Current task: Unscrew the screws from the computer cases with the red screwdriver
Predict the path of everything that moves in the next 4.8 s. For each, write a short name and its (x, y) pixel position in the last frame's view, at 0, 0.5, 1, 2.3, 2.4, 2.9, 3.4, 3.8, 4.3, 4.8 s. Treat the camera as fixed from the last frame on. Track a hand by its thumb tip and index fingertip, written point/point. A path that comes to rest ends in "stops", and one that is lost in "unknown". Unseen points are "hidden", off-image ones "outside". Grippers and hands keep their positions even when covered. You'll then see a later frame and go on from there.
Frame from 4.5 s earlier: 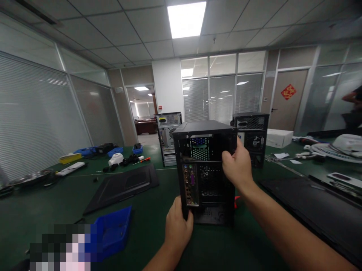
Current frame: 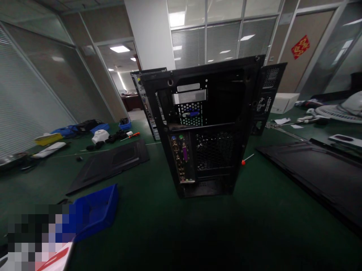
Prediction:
open black computer case: (203, 135) (203, 135) (203, 135) (179, 142) (183, 141) (181, 143) (181, 141) stops

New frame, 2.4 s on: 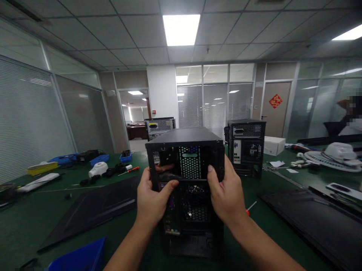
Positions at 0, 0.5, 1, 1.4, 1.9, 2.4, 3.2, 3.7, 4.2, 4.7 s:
left hand: (176, 178)/(162, 172) (177, 181)/(161, 173) (171, 184)/(160, 174) (171, 185)/(160, 174) (173, 185)/(160, 175) (172, 185)/(160, 175) stops
right hand: (209, 167)/(213, 147) (208, 166)/(205, 155) (207, 166)/(206, 153) (207, 168)/(207, 155) (205, 171)/(207, 156) (208, 168)/(207, 152) (207, 169)/(208, 157) (209, 167)/(208, 159) (211, 166)/(209, 156) (207, 168)/(211, 152)

